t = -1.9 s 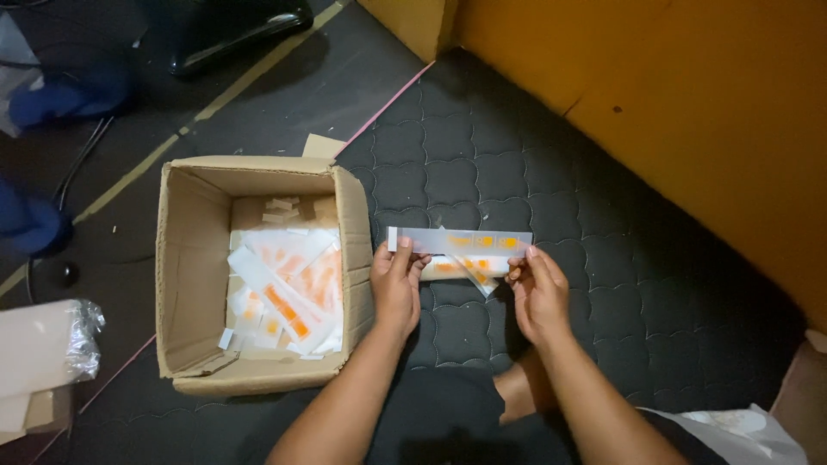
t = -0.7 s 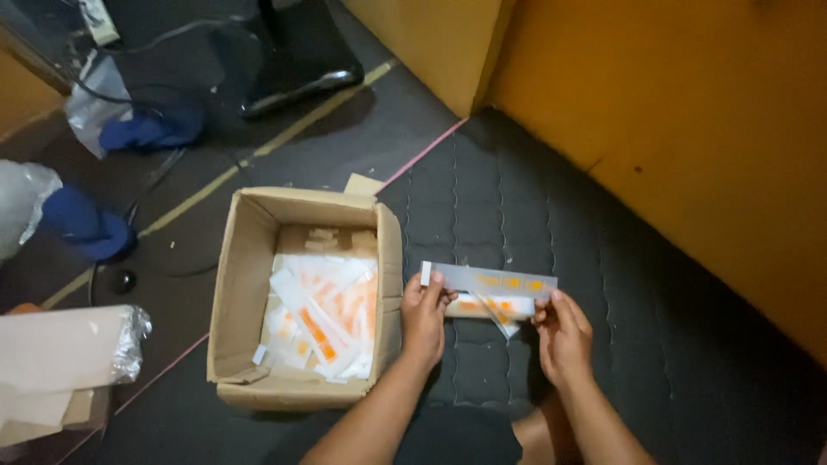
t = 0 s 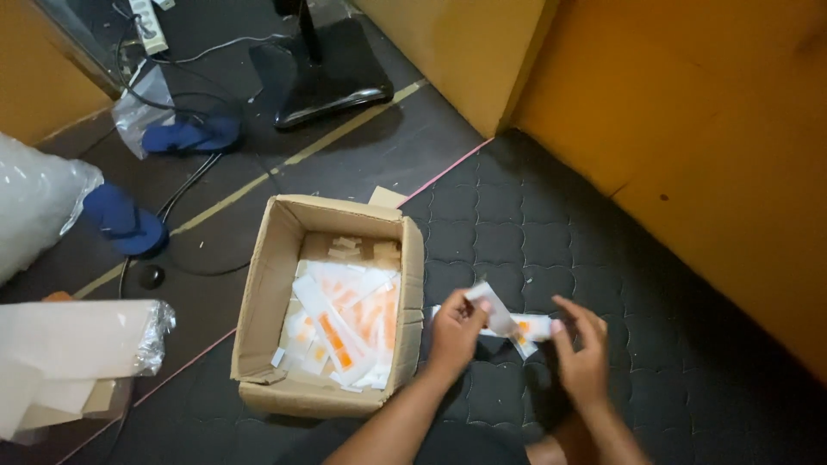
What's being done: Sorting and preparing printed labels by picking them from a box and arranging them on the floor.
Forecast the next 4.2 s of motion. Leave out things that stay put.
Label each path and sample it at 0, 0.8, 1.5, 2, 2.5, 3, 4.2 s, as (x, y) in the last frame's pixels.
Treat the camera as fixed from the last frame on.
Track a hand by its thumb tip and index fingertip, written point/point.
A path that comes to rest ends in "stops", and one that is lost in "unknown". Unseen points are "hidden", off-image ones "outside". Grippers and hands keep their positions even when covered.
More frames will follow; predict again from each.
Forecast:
translucent label strip with orange print and a white end: (492, 310) (525, 332) (494, 335) (485, 326) stops
left hand: (486, 305)/(486, 304) (512, 326)/(510, 329) (476, 298)/(478, 301) (462, 288)/(464, 290) stops
right hand: (557, 326)/(557, 301) (526, 336)/(522, 347) (500, 376)/(489, 353) (496, 397)/(493, 385) (502, 399)/(484, 362) (505, 395)/(490, 363) (501, 397)/(480, 369)

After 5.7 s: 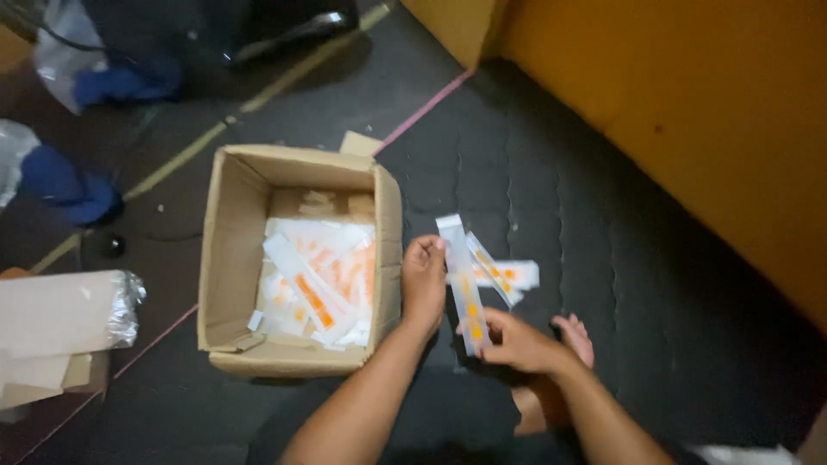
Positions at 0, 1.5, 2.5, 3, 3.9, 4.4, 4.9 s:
translucent label strip with orange print and a white end: (463, 285) (468, 285) (534, 276) (519, 261) (504, 257) stops
left hand: (438, 241)/(443, 242) (446, 241)/(452, 241) (504, 286)/(505, 285) (445, 267)/(452, 264) (431, 256)/(430, 255) (431, 257)/(431, 253) (433, 247)/(432, 246)
right hand: (479, 354)/(462, 328) (465, 356)/(449, 331) (514, 279)/(511, 256) (582, 263)/(566, 244) (564, 263)/(559, 248) stops

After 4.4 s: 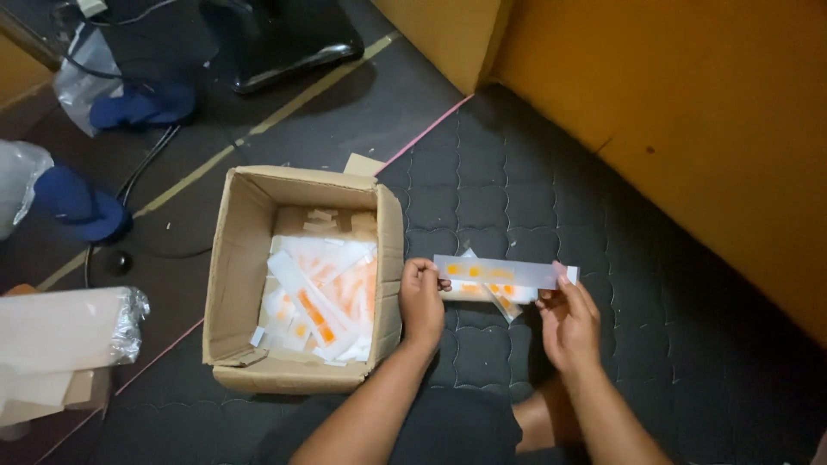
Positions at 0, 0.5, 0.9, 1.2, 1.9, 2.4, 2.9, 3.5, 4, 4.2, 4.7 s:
translucent label strip with orange print and a white end: (505, 271) (505, 270) (502, 270) (499, 270) (506, 301) (492, 304) (480, 327) (475, 329) (475, 331) (475, 329) (544, 292)
left hand: (432, 273)/(431, 269) (433, 263)/(433, 262) (432, 259)/(434, 257) (433, 258)/(436, 256) (498, 295)/(498, 284) (482, 281)/(484, 282) (458, 264)/(462, 270) (446, 263)/(452, 268) (441, 260)/(446, 263) (442, 260)/(447, 263) (503, 298)/(497, 292)
right hand: (561, 280)/(558, 265) (560, 278)/(560, 268) (554, 280)/(559, 272) (542, 287)/(558, 266) (507, 302)/(498, 311) (488, 326)/(491, 325) (486, 375)/(477, 365) (487, 383)/(485, 382) (486, 384)/(476, 374) (482, 385)/(472, 373) (522, 292)/(516, 289)

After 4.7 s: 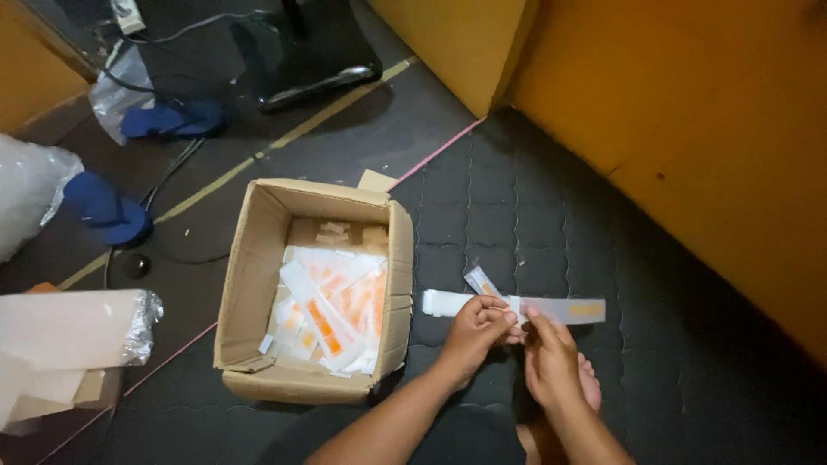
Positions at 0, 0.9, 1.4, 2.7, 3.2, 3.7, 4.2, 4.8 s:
translucent label strip with orange print and a white end: (553, 311) (513, 284) (511, 285) (512, 285) (511, 282) (512, 282) (516, 282) (534, 308)
left hand: (512, 316)/(506, 309) (450, 286)/(449, 278) (446, 283)/(447, 277) (447, 282)/(448, 276) (446, 280)/(447, 274) (448, 279)/(447, 275) (450, 275)/(451, 272) (483, 301)/(479, 287)
right hand: (531, 311)/(526, 307) (581, 297)/(572, 294) (585, 297)/(578, 289) (585, 296)/(578, 286) (583, 294)/(575, 283) (584, 294)/(580, 284) (585, 294)/(582, 288) (529, 312)/(508, 312)

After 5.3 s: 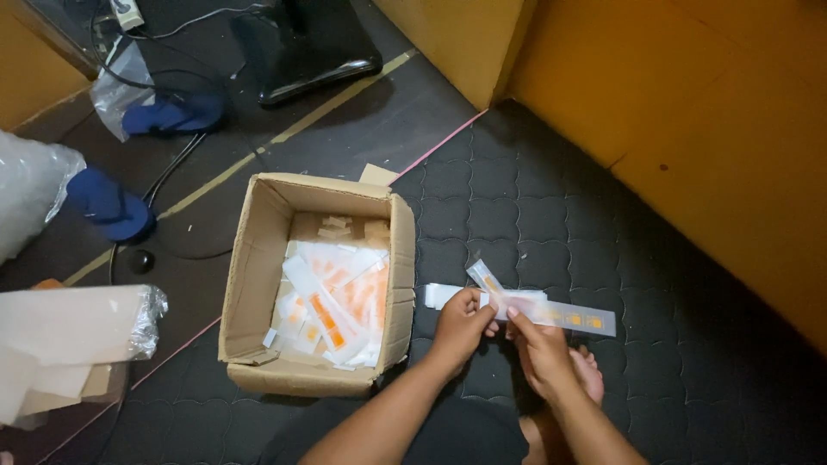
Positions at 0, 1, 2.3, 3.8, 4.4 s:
translucent label strip with orange print and a white end: (548, 314) (514, 287) (507, 285) (512, 312) (485, 312)
left hand: (495, 306)/(490, 307) (458, 283)/(459, 280) (451, 281)/(455, 278) (502, 305)/(498, 302) (478, 280)/(480, 280)
right hand: (511, 312)/(513, 300) (576, 288)/(573, 280) (572, 287)/(570, 278) (515, 313)/(509, 318) (485, 338)/(489, 337)

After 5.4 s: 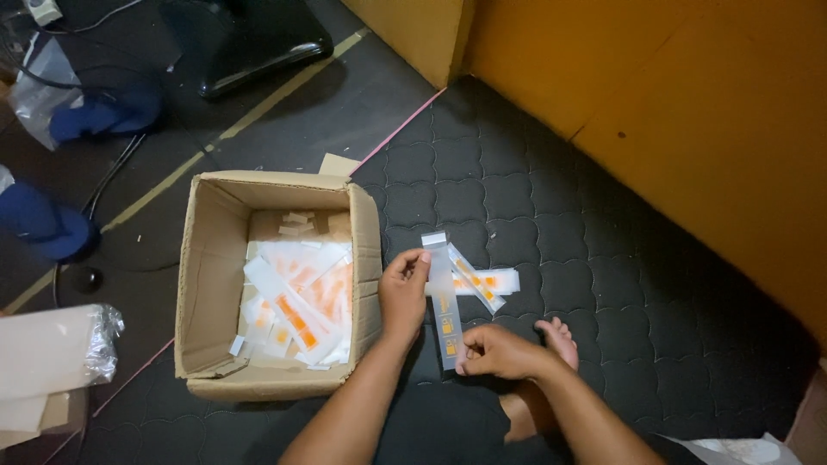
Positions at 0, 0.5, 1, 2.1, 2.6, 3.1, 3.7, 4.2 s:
translucent label strip with orange print and a white end: (445, 302) (446, 302) (445, 297) (510, 276) (498, 266) (493, 265) stops
left hand: (426, 255)/(428, 250) (429, 257)/(433, 255) (433, 258)/(438, 258) (456, 281)/(456, 277) (431, 270)/(434, 263) (424, 267)/(426, 260) stops
right hand: (461, 375)/(467, 370) (453, 372)/(464, 370) (445, 349)/(454, 348) (520, 278)/(515, 277) (545, 264)/(541, 271) (546, 262)/(542, 276) (546, 262)/(543, 277) (545, 265)/(538, 260)

